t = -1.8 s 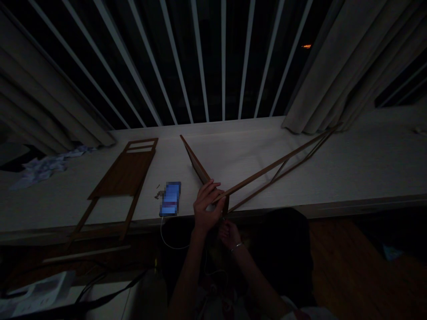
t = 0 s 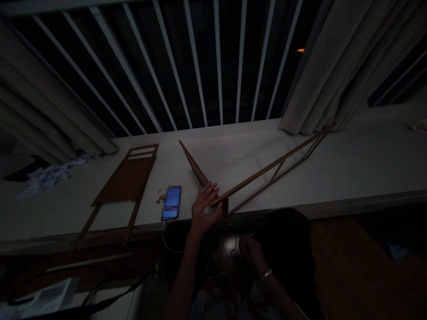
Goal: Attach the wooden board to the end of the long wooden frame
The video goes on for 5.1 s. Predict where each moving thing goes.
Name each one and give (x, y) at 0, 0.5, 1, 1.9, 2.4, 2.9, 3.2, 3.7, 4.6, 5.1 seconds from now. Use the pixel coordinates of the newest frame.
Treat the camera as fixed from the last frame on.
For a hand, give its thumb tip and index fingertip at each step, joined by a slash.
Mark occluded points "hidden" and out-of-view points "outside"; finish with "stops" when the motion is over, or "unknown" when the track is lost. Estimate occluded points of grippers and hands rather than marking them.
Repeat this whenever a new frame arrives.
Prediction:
wooden board: (199, 173) (195, 175) (193, 180) (187, 178) (187, 177) (190, 174) (191, 174) (194, 173) stops
long wooden frame: (278, 169) (272, 171) (264, 172) (252, 168) (250, 167) (256, 165) (258, 165) (263, 163) stops
metal hex key: hidden (251, 202) hidden hidden hidden hidden (216, 190) (224, 181) stops
left hand: (221, 204)/(221, 190) (219, 206)/(211, 185) (205, 213)/(190, 194) (153, 198)/(152, 198) (160, 190)/(157, 190) (161, 183)/(160, 185) (171, 174)/(171, 168) (219, 222)/(228, 217) (218, 217)/(224, 211) (215, 216)/(223, 211)
right hand: (246, 235)/(244, 246) (241, 200)/(227, 198) (220, 197)/(210, 195) (219, 196)/(209, 194) (218, 192)/(207, 193) (219, 188)/(207, 190) (218, 187)/(208, 192) (218, 184)/(212, 190) stops

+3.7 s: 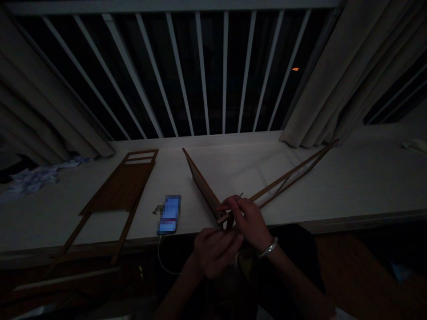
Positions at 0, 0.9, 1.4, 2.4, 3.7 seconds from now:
long wooden frame: (282, 182) (282, 181) (281, 181) (283, 181) (255, 166)
metal hex key: (236, 199) (237, 199) (238, 200) (238, 211) (216, 198)
left hand: (231, 247)/(243, 243) (228, 239)/(235, 232) (226, 239)/(234, 233) (228, 236)/(235, 229) (229, 228)/(230, 223)
right hand: (231, 202)/(222, 208) (232, 202)/(222, 208) (232, 204)/(222, 208) (229, 209)/(222, 212) (215, 192)/(210, 203)

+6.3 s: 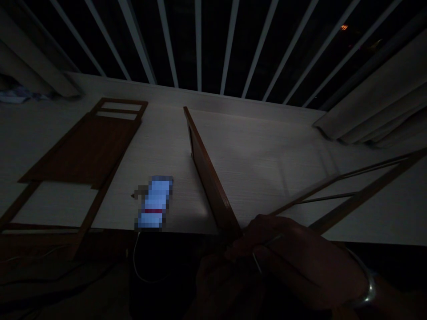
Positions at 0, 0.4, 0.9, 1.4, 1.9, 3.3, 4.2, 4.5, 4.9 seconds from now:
wooden board: (209, 176) (209, 176) (210, 175) (213, 187) (226, 218) (234, 271) (236, 242) (231, 231) (221, 212)
long wooden frame: (347, 196) (349, 195) (369, 199) (408, 232) outside outside outside outside outside
metal hex key: (264, 246) (265, 247) (270, 254) (308, 235) (356, 267) outside outside outside outside
right hand: (257, 253)/(231, 256) (257, 254)/(235, 259) (264, 266)/(241, 277) (299, 258)/(259, 241) (343, 299)/(288, 261) outside outside outside outside

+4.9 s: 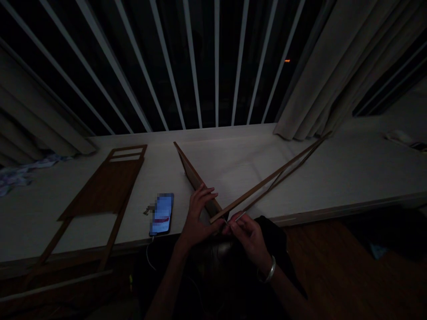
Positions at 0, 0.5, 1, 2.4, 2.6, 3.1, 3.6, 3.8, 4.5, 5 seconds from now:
long wooden frame: (276, 177) (285, 176) (287, 177) (292, 181) (292, 180) (293, 179) (293, 180) (295, 180) stops
metal hex key: (231, 222) (239, 221) (236, 220) (231, 227) (232, 225) (227, 228) (223, 238) (223, 239) (223, 232) (232, 232)
right hand: (234, 225)/(231, 226) (237, 225)/(233, 225) (236, 224)/(233, 223) (238, 228)/(236, 226) (239, 227)/(237, 227) (234, 228)/(233, 224) (234, 231)/(231, 228) (235, 234)/(230, 228) (234, 234)/(233, 230) (240, 228)/(242, 221)

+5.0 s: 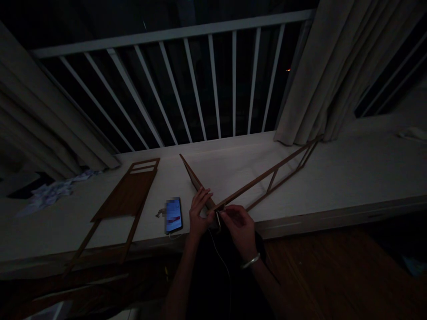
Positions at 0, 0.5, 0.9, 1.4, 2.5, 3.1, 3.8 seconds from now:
long wooden frame: (272, 177) (266, 177) (261, 177) (258, 177) (277, 179) (276, 179) (260, 174)
right hand: (224, 215)/(227, 211) (225, 216)/(220, 212) (224, 214)/(224, 207) (223, 214)/(225, 212) (226, 220)/(226, 222) (225, 221)/(228, 217) (216, 215)/(216, 215)

